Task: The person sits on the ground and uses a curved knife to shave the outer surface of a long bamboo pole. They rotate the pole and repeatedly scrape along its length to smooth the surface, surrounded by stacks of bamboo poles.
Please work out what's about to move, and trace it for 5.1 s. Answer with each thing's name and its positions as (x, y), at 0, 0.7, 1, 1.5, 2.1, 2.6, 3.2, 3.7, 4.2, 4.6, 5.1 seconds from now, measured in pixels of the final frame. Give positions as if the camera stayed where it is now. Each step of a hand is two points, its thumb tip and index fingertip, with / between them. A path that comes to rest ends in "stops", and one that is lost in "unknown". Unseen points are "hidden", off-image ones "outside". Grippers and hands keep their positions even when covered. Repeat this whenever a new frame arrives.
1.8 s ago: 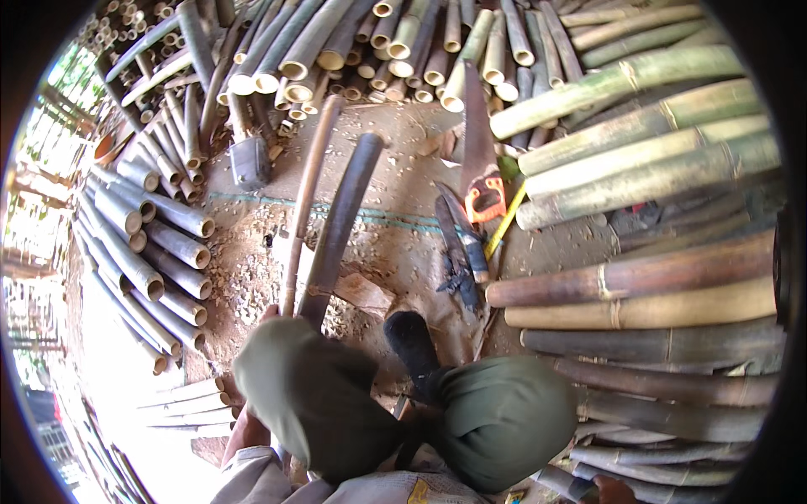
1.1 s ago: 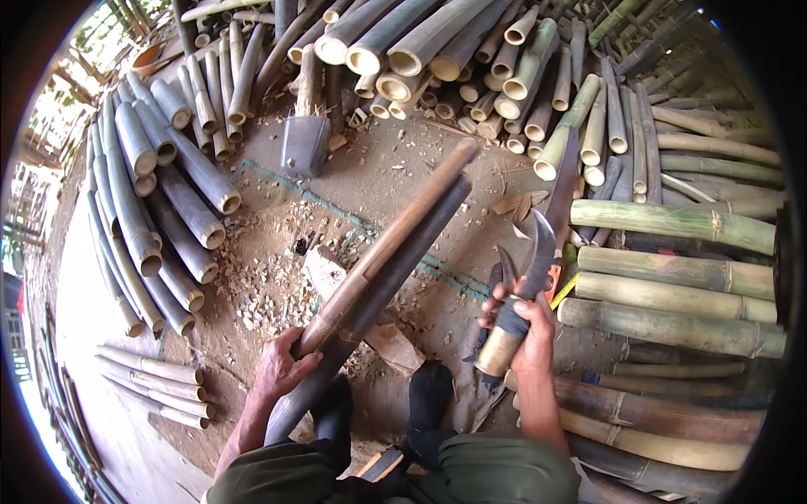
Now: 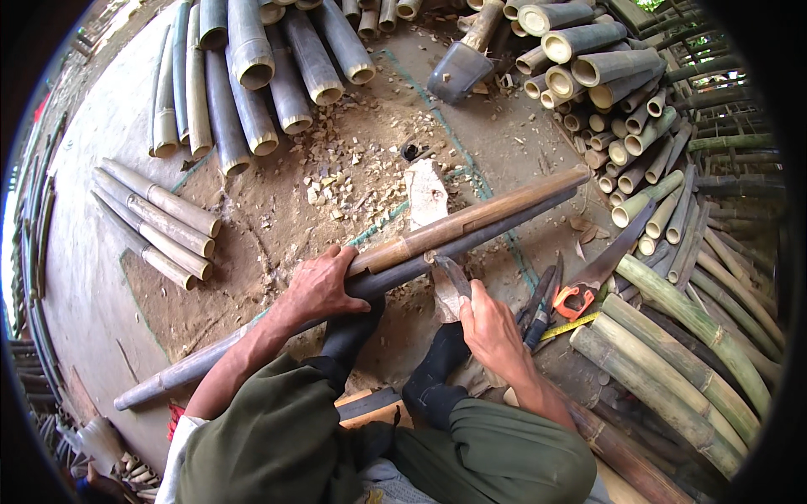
long dark bamboo pole: (368, 287) (361, 280) (362, 266) (350, 274) (357, 282) (363, 274) (334, 273) (334, 273) (334, 273) (356, 244) (470, 196)
notched brown split bamboo strip: (464, 223) (465, 243) (464, 258) (409, 289) (358, 297) (376, 298) (104, 196) (119, 318) (127, 329) (116, 346) (116, 346)
broad curved knife with wooden handle: (459, 282) (448, 282) (514, 293) (417, 326) (384, 317) (474, 351) (463, 361) (444, 362) (439, 357) (477, 367) (518, 411)
left hand: (365, 306)/(349, 262) (359, 308)/(342, 269) (357, 303)/(338, 263) (337, 311)/(320, 276) (339, 311)/(321, 279) (345, 299)/(321, 277) (255, 279)/(250, 276) (185, 308)/(185, 309) (187, 303)/(184, 306) (233, 327)/(216, 312) (488, 242)/(475, 205)
right hand: (465, 302)/(471, 292) (457, 302)/(464, 295) (512, 303)/(513, 296) (411, 325)/(414, 325) (373, 308)/(386, 310) (473, 320)/(464, 325) (464, 337)/(459, 337) (436, 340)/(430, 340) (431, 336)/(426, 338) (478, 345)/(464, 346) (529, 392)/(513, 386)

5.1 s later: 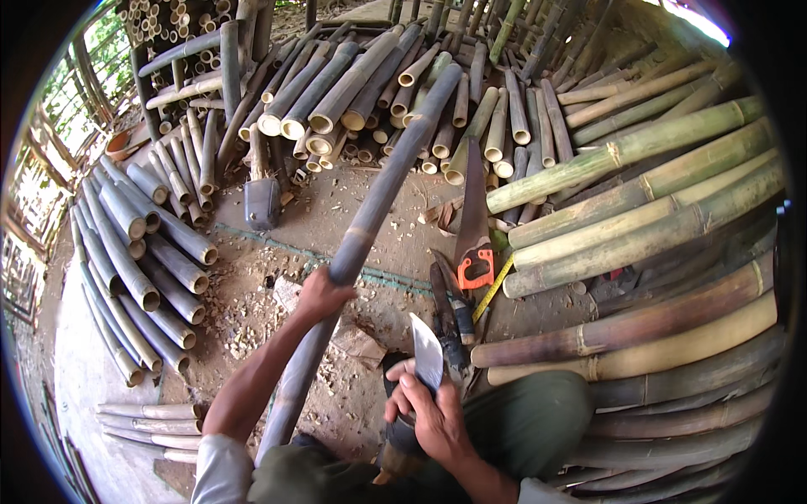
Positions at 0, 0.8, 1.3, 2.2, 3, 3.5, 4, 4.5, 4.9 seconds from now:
long dark bamboo pole: (343, 271) (332, 334) (332, 334) (332, 334) (318, 365) (312, 363) (270, 384) (270, 384) (301, 344)
notched brown split bamboo strip: outside outside outside (260, 408) (257, 361) (263, 374) (280, 385) (248, 410) (257, 411)
broad curved knife with wooden handle: (416, 391) (407, 373) (366, 382) (350, 315) (367, 241) (362, 249) (366, 257) (371, 265) (367, 393)
left hand: (355, 294)/(332, 278) (219, 411)/(201, 398) (202, 499)/outside (262, 440)/(209, 420) (305, 403)/(287, 392) (305, 400)/(292, 386) (303, 422)/(287, 405) (293, 407)/(272, 389) (299, 399)/(282, 387)
right hand: (407, 372)/(393, 376) (393, 346)/(390, 354) (344, 374)/(350, 374) (321, 303)/(326, 295) (336, 214)/(334, 217) (335, 229)/(335, 231) (336, 236)/(339, 239) (341, 225)/(343, 236) (343, 376)/(345, 374)

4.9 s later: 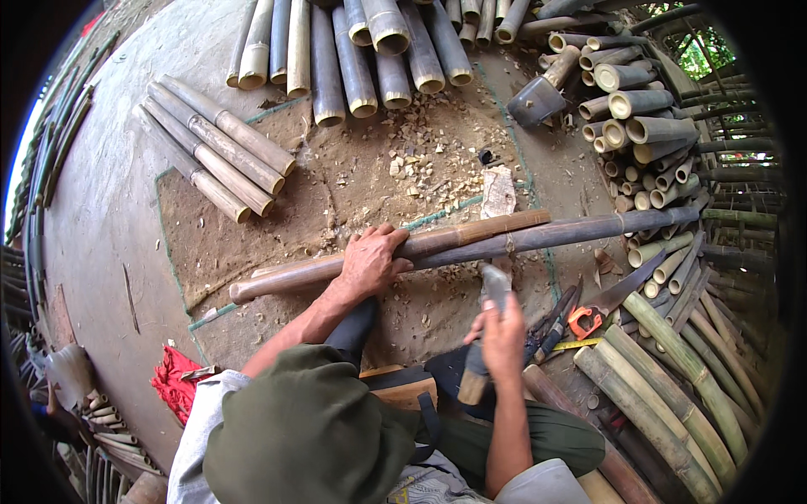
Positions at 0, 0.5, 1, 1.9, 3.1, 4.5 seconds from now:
broad curved knife with wooden handle: (487, 330) (470, 326) (469, 301) (539, 323) (533, 282) (531, 278)
right hand: (487, 300)/(484, 297) (469, 297)/(474, 294) (461, 273)/(467, 274) (540, 274)/(541, 278) (534, 267)/(537, 272) (534, 258)/(539, 263)

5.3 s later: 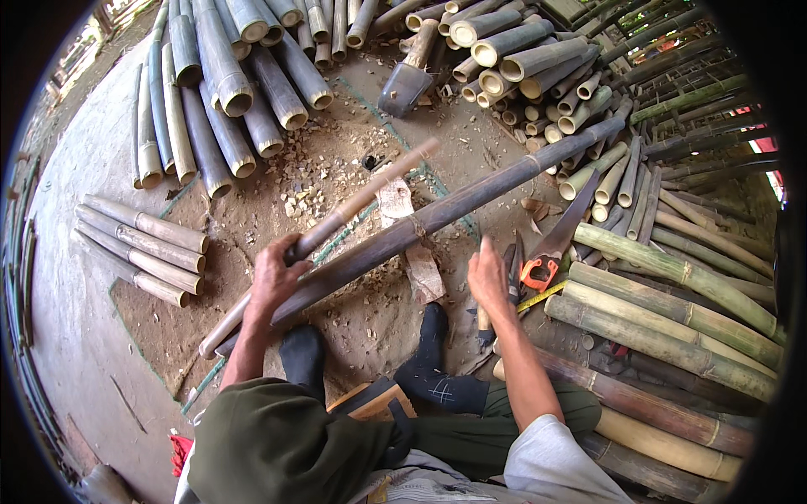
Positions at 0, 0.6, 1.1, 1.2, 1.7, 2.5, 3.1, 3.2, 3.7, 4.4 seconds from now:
long dark bamboo pole: (414, 228) (414, 228) (414, 228) (433, 221) (441, 209) (375, 235) (371, 252) (361, 258) (357, 263) (362, 270)
notched brown split bamboo strip: (309, 242) (325, 207) (579, 236) (611, 234) (615, 210) stops
broad curved knife with wooden handle: (484, 302) (482, 294) (479, 285) stops
narrow knife with dark wrapped handle: (514, 275) (514, 275) (514, 275) (514, 275) (514, 275) (514, 275) (520, 285) (515, 301) (427, 239) (490, 214)
left hand: (313, 265)/(303, 237) (331, 227)/(366, 189) (367, 259)/(364, 216) (367, 268)/(360, 225) (345, 286)/(338, 256) (187, 370)/(174, 344) (315, 305)/(306, 275) (303, 314)/(294, 283) (294, 309)/(284, 288) (297, 309)/(289, 291)
right hand: (479, 255)/(486, 244) (456, 264)/(478, 223) (538, 262)/(550, 264) (577, 244)/(589, 253) (495, 292)/(501, 277) (428, 297)/(445, 283) (511, 301)/(520, 299) (513, 304)/(514, 302) (443, 254)/(456, 256) (466, 226)/(478, 235)

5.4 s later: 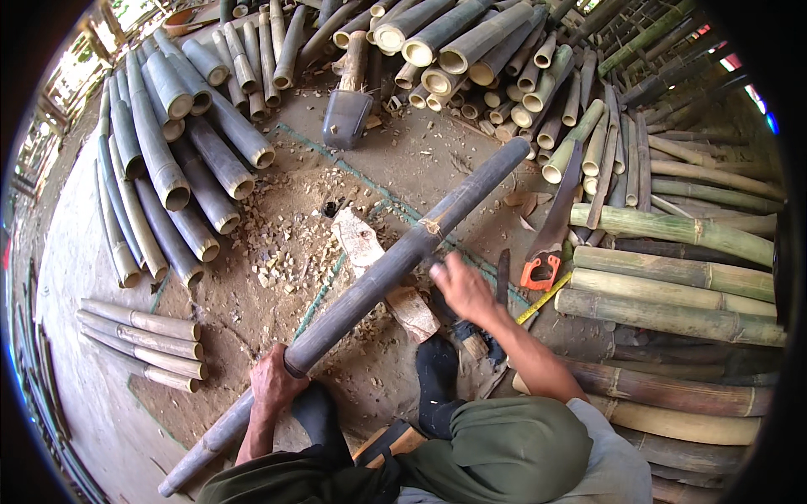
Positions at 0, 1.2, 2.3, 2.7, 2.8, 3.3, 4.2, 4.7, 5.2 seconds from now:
long dark bamboo pole: (353, 306) (354, 301) (357, 300) (367, 298) (350, 303) stops
narrow knife with dark wrapped handle: (432, 262) (445, 254) (449, 257) (498, 230) (433, 263) (457, 248) (423, 257) (445, 255) (537, 261)
left hand: (306, 376)/(290, 356) (307, 370)/(290, 341) (311, 370)/(294, 341) (313, 368)/(297, 335) (312, 368)/(294, 335) (316, 367)/(298, 337) (310, 367)/(294, 334) (313, 366)/(292, 338) (273, 397)/(246, 371)
right hand: (444, 259)/(459, 260) (445, 257)/(459, 259) (441, 259)/(454, 260) (456, 249)/(469, 252) (440, 265)/(453, 263) (455, 256)/(468, 258) (444, 255)/(456, 253) (443, 261)/(454, 259) (504, 272)/(505, 279)

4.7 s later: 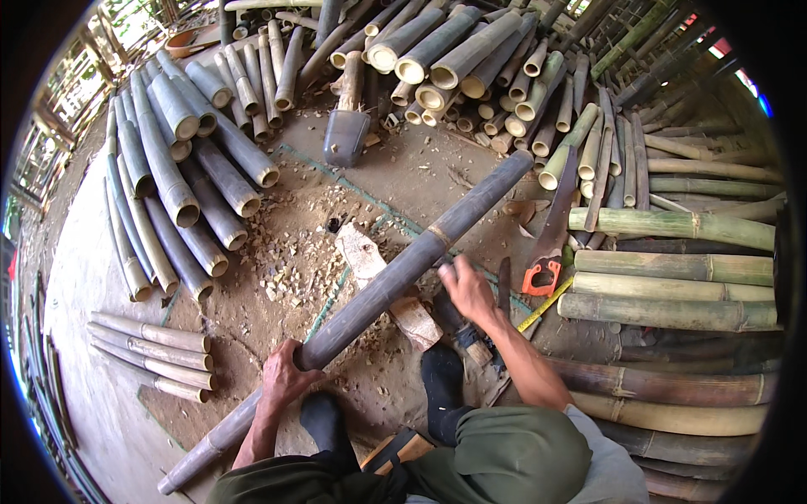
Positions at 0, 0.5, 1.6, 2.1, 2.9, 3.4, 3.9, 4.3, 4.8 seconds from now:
long dark bamboo pole: (358, 312) (363, 311) (417, 268) (410, 267) (406, 268) (405, 267) (427, 261) (406, 264) (416, 261)
narrow knife with dark wrapped handle: (444, 261) (525, 267) (466, 287) (426, 286) (419, 280) (437, 270) (486, 236) (412, 281) (445, 257)
left hand: (322, 374)/(302, 348) (283, 405)/(257, 380) (362, 346)/(334, 307) (338, 361)/(319, 336) (341, 359)/(323, 340) (339, 358)/(321, 333) (350, 356)/(329, 329) (345, 350)/(329, 325) (356, 347)/(337, 320)
right hand: (447, 271)/(459, 268) (509, 279)/(510, 286) (461, 300)/(468, 302) (442, 284)/(455, 281) (444, 280)/(457, 280) (441, 284)/(453, 281) (461, 260)/(470, 265) (431, 286)/(441, 278) (441, 272)/(455, 268)

